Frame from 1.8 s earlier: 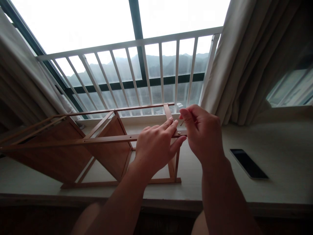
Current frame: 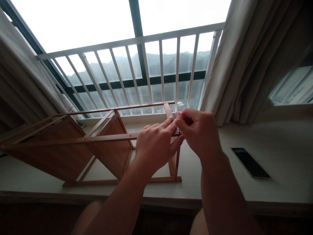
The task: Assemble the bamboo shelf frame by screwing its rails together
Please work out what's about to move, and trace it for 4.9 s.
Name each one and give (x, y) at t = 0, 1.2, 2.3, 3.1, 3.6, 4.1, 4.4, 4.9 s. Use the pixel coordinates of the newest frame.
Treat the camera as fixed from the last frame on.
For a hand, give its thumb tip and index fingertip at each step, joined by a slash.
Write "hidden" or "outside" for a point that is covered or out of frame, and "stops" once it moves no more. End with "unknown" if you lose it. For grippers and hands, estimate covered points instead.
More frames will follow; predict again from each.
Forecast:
right hand: (179, 116)/(186, 130) (181, 117)/(180, 126) (180, 110)/(181, 124) (179, 117)/(182, 128) (178, 114)/(185, 130) (184, 109)/(184, 123) (180, 115)/(184, 128) (174, 118)/(181, 130)

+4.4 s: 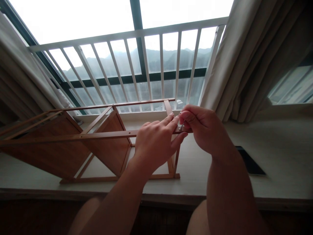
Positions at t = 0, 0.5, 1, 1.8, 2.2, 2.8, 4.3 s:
right hand: (181, 112)/(185, 125) (175, 114)/(182, 128) (176, 114)/(182, 128) (177, 113)/(181, 128) (175, 112)/(180, 128) (178, 114)/(180, 126) (178, 114)/(183, 130)

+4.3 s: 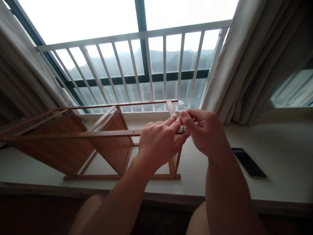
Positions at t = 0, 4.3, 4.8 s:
bamboo shelf frame: (102, 139) (123, 141) (123, 141)
left hand: (188, 135)/(183, 120) outside unknown

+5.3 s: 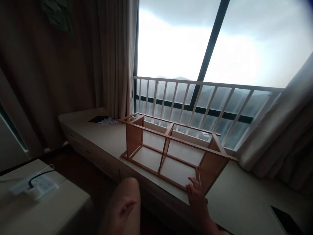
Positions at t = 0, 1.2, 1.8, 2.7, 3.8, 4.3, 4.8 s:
bamboo shelf frame: (167, 147) (167, 147) (167, 147) (167, 147) (178, 149) stops
small metal screw: hidden (194, 140) (192, 144) (191, 143) (193, 146) stops
left hand: (137, 197)/(139, 198) (195, 142)/(196, 140) (193, 144)/(193, 143) (188, 147)/(193, 141) (191, 151)/(188, 142) (193, 149)/(194, 148) (194, 149)/(195, 149)

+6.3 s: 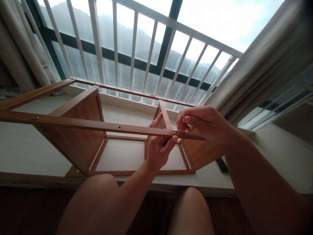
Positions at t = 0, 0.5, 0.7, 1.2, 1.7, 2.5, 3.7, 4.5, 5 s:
right hand: (182, 121)/(181, 131) (180, 113)/(178, 127) (183, 112)/(179, 123) (188, 122)/(183, 128) (183, 121)/(182, 130) (179, 117)/(188, 130) (178, 123)/(178, 130) (179, 117)/(176, 123) (179, 122)/(178, 127)

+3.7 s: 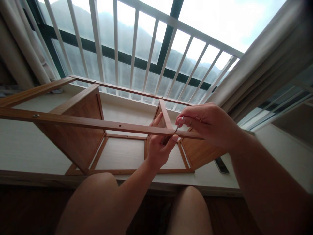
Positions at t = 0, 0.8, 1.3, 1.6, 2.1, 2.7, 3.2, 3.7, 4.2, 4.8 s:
right hand: (179, 122)/(178, 129) (180, 116)/(177, 122) (180, 121)/(179, 126) (181, 124)/(178, 128) (175, 118)/(182, 127) (180, 121)/(176, 124) (175, 123)/(180, 129) (176, 119)/(179, 126) (180, 121)/(176, 126) (179, 122)/(176, 126)

